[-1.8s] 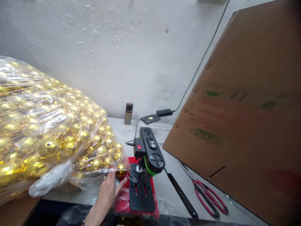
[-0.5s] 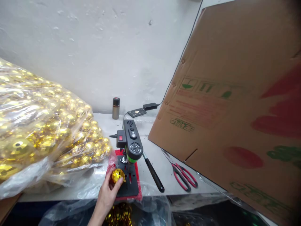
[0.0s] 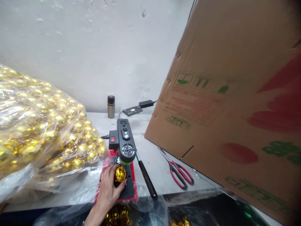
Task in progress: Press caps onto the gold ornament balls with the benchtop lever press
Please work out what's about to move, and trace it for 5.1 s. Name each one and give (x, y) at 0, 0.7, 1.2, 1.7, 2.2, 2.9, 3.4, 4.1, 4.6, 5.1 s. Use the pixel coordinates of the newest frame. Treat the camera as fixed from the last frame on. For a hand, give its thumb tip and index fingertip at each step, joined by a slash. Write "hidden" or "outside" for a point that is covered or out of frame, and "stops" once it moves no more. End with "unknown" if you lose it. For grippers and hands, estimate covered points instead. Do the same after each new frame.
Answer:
gold ornament ball: hidden hidden hidden hidden hidden hidden hidden (99, 165) (115, 176) (121, 174)
press lever with black grip: (145, 175) (145, 175) (140, 175) (141, 176) (140, 176) (140, 176) (143, 169) (141, 173) (143, 167) (143, 170)
left hand: (121, 177)/(118, 166) (123, 181)/(123, 168) (123, 181)/(123, 169) (123, 181)/(123, 168) (124, 181)/(124, 168) (124, 180)/(124, 168) (123, 186)/(122, 171) (99, 164)/(102, 154) (118, 177)/(116, 170) (123, 179)/(120, 166)

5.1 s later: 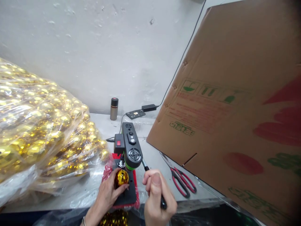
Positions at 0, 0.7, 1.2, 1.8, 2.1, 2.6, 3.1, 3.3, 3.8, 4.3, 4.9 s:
press lever with black grip: (150, 176) (151, 175) (150, 176) (147, 179) (145, 180) (145, 181) (145, 181) (143, 181) (150, 175) (148, 179) (149, 173)
left hand: (124, 183)/(121, 170) (125, 185)/(123, 171) (126, 184)/(126, 171) (126, 187)/(123, 173) (125, 187)/(123, 174) (125, 187)/(123, 174) (125, 186)/(123, 173) (125, 187)/(123, 173) (125, 193)/(124, 177) (106, 158)/(108, 150) (111, 176)/(112, 172)
right hand: (153, 175)/(145, 192) (154, 173)/(145, 191) (154, 174)/(144, 192) (153, 185)/(142, 200) (154, 195)/(138, 204) (152, 197)/(137, 205) (151, 198)/(137, 204) (148, 199)/(135, 203) (155, 178)/(145, 197) (154, 180)/(144, 199) (154, 170)/(145, 191)

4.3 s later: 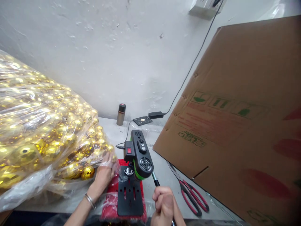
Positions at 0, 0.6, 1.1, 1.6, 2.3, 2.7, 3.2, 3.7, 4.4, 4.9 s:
gold ornament ball: hidden (119, 188) (127, 186) (131, 189) (131, 189) (131, 188) (130, 188) (130, 187) (130, 206) hidden
press lever with black grip: (160, 190) (162, 184) (162, 186) (159, 190) (155, 192) (155, 192) (154, 191) (152, 192) (159, 190) (158, 189)
left hand: (113, 163)/(114, 155) (118, 183)/(117, 178) (129, 190)/(124, 179) (132, 195)/(130, 179) (132, 195)/(129, 179) (132, 194)/(129, 179) (131, 193)/(129, 179) (131, 192)/(127, 178) (115, 199)/(117, 187) (113, 165)/(117, 156)
right hand: (166, 192)/(155, 212) (168, 181)/(157, 203) (166, 186)/(157, 207) (165, 197)/(154, 214) (162, 209)/(148, 217) (162, 208)/(148, 216) (165, 210)/(147, 214) (161, 210)/(145, 214) (164, 193)/(154, 208) (163, 196)/(153, 212)

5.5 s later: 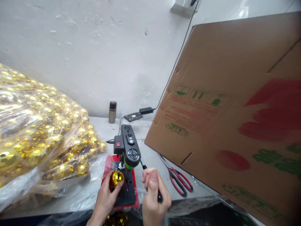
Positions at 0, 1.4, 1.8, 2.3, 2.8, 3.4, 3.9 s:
gold ornament ball: (118, 179) (125, 182) (125, 182) (125, 183) (124, 182) (125, 182) (125, 192)
press lever with black grip: (148, 173) (144, 178) (145, 178) (144, 179) (144, 179) (142, 181) (147, 174)
left hand: (119, 178)/(115, 171) (126, 188)/(125, 176) (126, 187)/(125, 177) (126, 188)/(125, 178) (126, 188)/(125, 177) (126, 187)/(125, 177) (121, 209)/(119, 185)
right hand: (152, 172)/(142, 187) (153, 188)/(140, 201) (150, 191)/(138, 201) (149, 193)/(137, 201) (151, 194)/(137, 201) (147, 198)/(134, 201) (151, 174)/(143, 190)

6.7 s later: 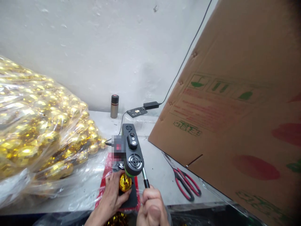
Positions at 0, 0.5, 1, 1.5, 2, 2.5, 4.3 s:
gold ornament ball: hidden hidden hidden hidden hidden (103, 169) (125, 182)
press lever with black grip: (148, 186) (146, 187) (142, 191) (153, 183) (151, 184) (149, 184) (147, 186)
left hand: (126, 188)/(125, 176) (126, 189)/(126, 174) (126, 188)/(125, 174) (125, 195)/(123, 178) (91, 157)/(95, 150) (106, 173)/(104, 161) (127, 187)/(125, 175)
right hand: (155, 203)/(140, 213) (153, 207)/(138, 214) (149, 208)/(135, 213) (156, 185)/(147, 208) unknown

